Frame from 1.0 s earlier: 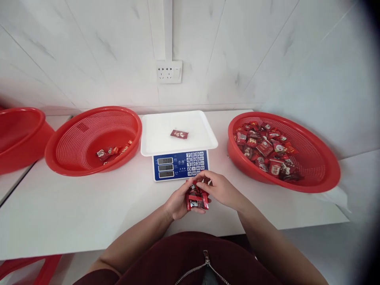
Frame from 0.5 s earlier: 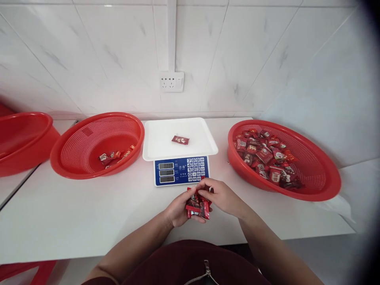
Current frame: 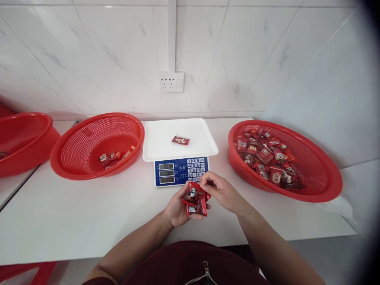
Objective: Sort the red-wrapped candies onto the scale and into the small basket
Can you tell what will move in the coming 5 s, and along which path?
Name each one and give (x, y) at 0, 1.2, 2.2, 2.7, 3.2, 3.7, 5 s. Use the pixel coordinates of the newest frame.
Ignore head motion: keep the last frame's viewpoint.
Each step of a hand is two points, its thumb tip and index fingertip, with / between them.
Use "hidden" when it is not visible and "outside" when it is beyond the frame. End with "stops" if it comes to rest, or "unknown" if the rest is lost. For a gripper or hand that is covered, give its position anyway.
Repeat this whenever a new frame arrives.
handful of red-wrapped candies: (196, 201) (191, 192) (194, 197) (193, 187) (197, 195) (200, 198) hidden
bright red candy packet with white circle: hidden hidden (199, 196) (209, 190) (208, 195) (199, 157) (177, 146)
left hand: (188, 182)/(206, 192) (186, 178)/(195, 173) (197, 187)/(201, 187) (195, 184)/(196, 182) (203, 193)/(201, 195) (205, 203)/(203, 193) (214, 209)/(210, 200)
right hand: (200, 184)/(204, 188) (200, 203)/(195, 193) (198, 179)/(194, 167) (214, 188)/(209, 185) (205, 194)/(203, 190) (201, 159)/(197, 154) (275, 163)/(266, 152)

